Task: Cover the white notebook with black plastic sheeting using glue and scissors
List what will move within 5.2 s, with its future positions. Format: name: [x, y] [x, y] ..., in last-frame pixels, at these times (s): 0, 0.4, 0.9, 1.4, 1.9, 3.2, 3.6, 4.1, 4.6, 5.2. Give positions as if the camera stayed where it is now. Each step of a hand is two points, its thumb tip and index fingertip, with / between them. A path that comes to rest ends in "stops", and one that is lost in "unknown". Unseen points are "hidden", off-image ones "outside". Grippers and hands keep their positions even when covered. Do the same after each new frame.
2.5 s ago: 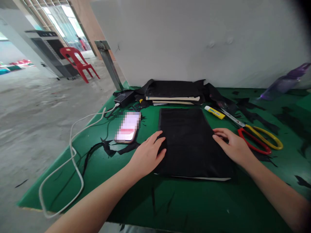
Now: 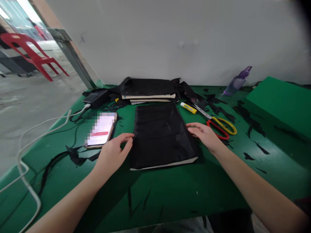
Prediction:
notebook wrapped in black plastic sheet: [159, 135] [161, 134] [161, 134] [162, 134] [165, 133] [157, 130] [156, 129] stops
left hand: [133, 140]/[133, 136] [147, 157]/[151, 140] [151, 168]/[160, 147] [151, 173]/[159, 150] [172, 164]/[178, 155] [175, 134]/[173, 146] [172, 132]/[174, 140] [172, 134]/[171, 141] [171, 134]/[169, 142] [171, 135]/[169, 143]
right hand: [188, 128]/[186, 126] [187, 130]/[186, 130] [185, 134]/[189, 137] [191, 127]/[193, 133] [189, 132]/[191, 136] [182, 148]/[172, 138] [180, 151]/[173, 138] [179, 151]/[172, 143] [178, 147]/[173, 142] [177, 146]/[172, 141]

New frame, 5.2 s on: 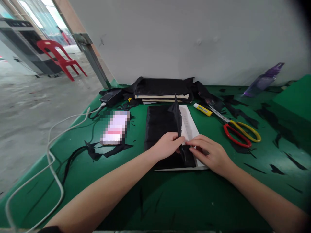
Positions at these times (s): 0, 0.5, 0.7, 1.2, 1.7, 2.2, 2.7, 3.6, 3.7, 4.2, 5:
notebook wrapped in black plastic sheet: [169, 131] [171, 132] [172, 131] [175, 131] [172, 131] stops
yellow and white glue stick: [203, 110] [203, 110] [203, 110] [203, 110] [204, 109] [205, 109] [208, 122] [199, 127] stops
scissors with red and yellow handles: [231, 124] [231, 124] [231, 124] [231, 124] [231, 124] [231, 124] [231, 124] [230, 124] [230, 124] [237, 108] [219, 113]
right hand: [193, 150]/[187, 145] [197, 158]/[195, 160] [204, 162]/[201, 165] [212, 162]/[200, 156] [212, 113]/[211, 106] [206, 111]/[208, 109] [208, 115]/[207, 119] [230, 130]/[240, 128] [228, 130]/[239, 128] [232, 113]/[231, 112] [215, 113]/[215, 116]

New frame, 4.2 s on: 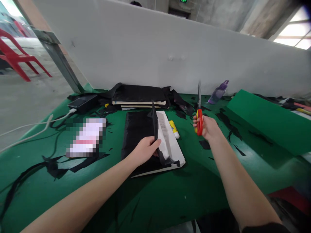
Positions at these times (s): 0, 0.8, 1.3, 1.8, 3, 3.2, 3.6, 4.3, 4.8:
scissors with red and yellow handles: [199, 113] [186, 117] [185, 117] [182, 119] [172, 159] [168, 161] [163, 158] [161, 156] [162, 155]
right hand: [196, 117]/[196, 116] [184, 118]/[184, 120] [184, 120]/[182, 121] [179, 119]/[180, 123] [173, 160]/[183, 166] [168, 163]/[180, 169] [164, 161]/[176, 168] [163, 159]/[174, 166] [163, 159]/[174, 167]

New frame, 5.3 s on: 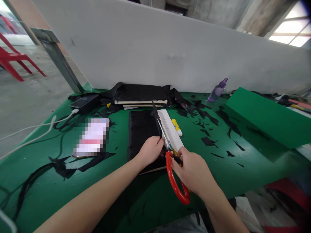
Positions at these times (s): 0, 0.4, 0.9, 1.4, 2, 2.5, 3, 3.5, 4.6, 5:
scissors with red and yellow handles: [171, 151] [170, 151] [170, 150] [171, 150] [172, 152] [191, 159] [205, 151] [205, 148] [174, 153] [170, 146]
right hand: [171, 156]/[180, 163] [170, 156]/[179, 163] [169, 157]/[177, 163] [170, 156]/[176, 162] [172, 159]/[181, 164] [190, 168]/[194, 164] [199, 161]/[207, 151] [196, 160]/[207, 150] [173, 158]/[185, 165] [169, 151]/[181, 159]

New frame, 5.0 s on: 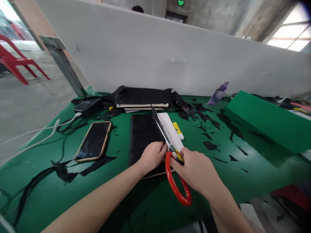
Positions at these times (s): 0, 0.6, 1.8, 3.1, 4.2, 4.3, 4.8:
scissors with red and yellow handles: [172, 151] [171, 145] [170, 145] [169, 145] [189, 123] [192, 116] [191, 119]
left hand: [168, 144]/[164, 156] [166, 149]/[165, 157] [166, 152]/[165, 157] [167, 149]/[164, 157] [169, 144]/[164, 155] stops
right hand: [171, 156]/[183, 164] [170, 150]/[183, 159] [169, 150]/[180, 158] [171, 150]/[178, 160] [189, 130]/[193, 128] [191, 125]/[196, 117] [188, 125]/[195, 121]

